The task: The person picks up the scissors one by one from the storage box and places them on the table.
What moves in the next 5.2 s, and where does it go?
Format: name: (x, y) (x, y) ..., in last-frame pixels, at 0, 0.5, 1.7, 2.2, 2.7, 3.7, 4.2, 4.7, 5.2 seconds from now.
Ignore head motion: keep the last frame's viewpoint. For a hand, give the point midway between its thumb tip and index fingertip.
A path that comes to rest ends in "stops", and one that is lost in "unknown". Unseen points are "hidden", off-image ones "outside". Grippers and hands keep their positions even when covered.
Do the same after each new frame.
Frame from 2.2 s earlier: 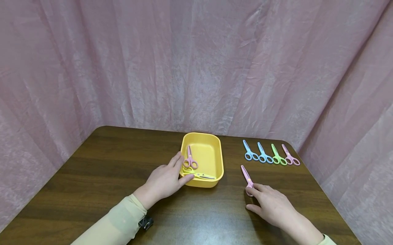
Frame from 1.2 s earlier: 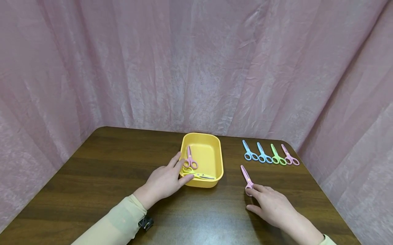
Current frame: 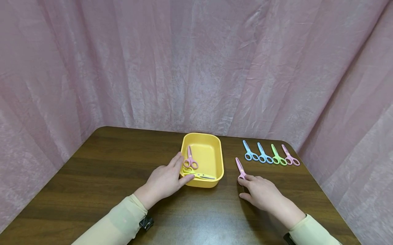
pink scissors: (243, 173) (239, 166) (237, 158) (237, 157) (238, 156) (238, 153) stops
right hand: (237, 187) (233, 181) (231, 171) (231, 170) (232, 169) (232, 165) stops

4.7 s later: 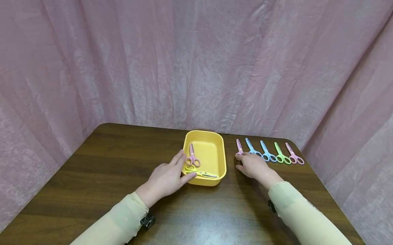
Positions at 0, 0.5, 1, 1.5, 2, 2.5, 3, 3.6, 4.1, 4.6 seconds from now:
right hand: (234, 163) (234, 162) (234, 160) (234, 159) (234, 160) (237, 153) (233, 148) (214, 156) (202, 170) (204, 174)

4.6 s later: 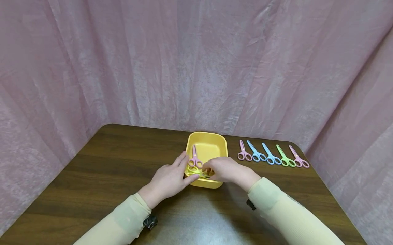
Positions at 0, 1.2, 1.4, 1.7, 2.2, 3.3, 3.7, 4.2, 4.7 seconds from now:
yellow scissors: (202, 174) (202, 172) (202, 172) (202, 172) (203, 170) (209, 169) (210, 165) (209, 164) (208, 162)

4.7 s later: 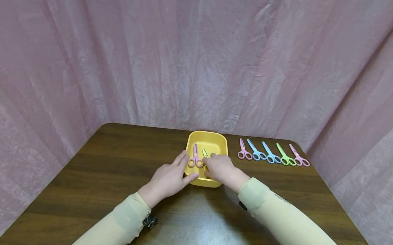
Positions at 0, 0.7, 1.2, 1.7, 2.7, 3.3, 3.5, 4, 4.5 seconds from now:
yellow scissors: (208, 161) (209, 161) (209, 161) (208, 161) (208, 158) (210, 150) (212, 150) (223, 153) (231, 160)
right hand: (204, 169) (204, 169) (204, 169) (204, 170) (204, 167) (206, 160) (209, 162) (219, 165) (228, 173)

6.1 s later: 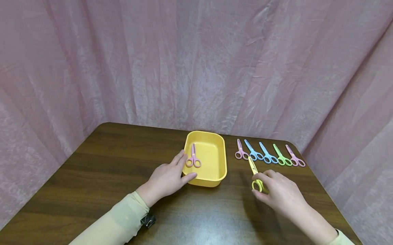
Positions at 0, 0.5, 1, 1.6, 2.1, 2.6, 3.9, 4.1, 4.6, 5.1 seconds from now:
yellow scissors: (256, 174) (255, 177) (254, 177) (255, 177) (253, 177) (253, 177) (273, 181) (276, 181) (286, 183) (288, 183)
right hand: (251, 185) (250, 188) (250, 189) (250, 188) (248, 187) (249, 187) (266, 189) (269, 189) (279, 189) (282, 190)

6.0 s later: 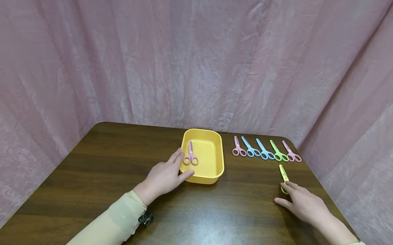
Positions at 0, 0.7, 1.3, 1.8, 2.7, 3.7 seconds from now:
yellow scissors: (286, 180) (294, 179) (301, 179) (305, 179) stops
right hand: (275, 191) (283, 189) (292, 189) (296, 188) (284, 181) (244, 169)

